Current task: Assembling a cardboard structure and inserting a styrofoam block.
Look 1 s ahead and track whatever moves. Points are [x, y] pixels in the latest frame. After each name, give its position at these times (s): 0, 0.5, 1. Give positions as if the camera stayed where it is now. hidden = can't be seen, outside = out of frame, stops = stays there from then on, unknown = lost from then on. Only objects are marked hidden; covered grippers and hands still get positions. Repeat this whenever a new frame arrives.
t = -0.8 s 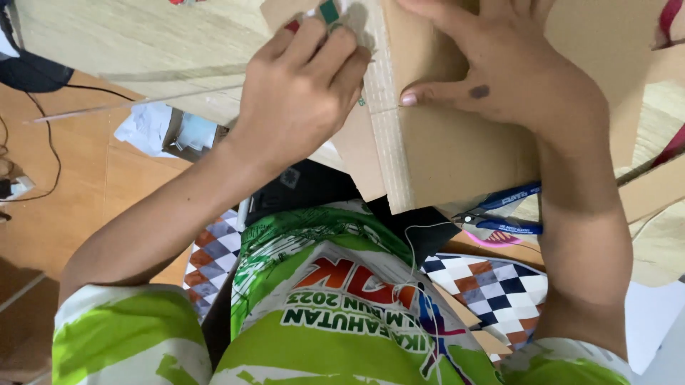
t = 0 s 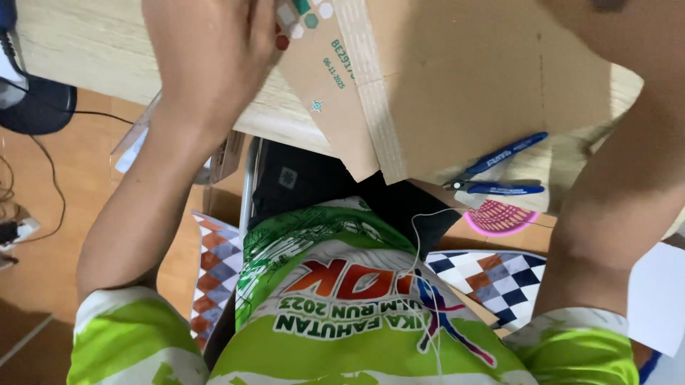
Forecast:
clear plastic ruler: [222, 151] [265, 182] [255, 195]

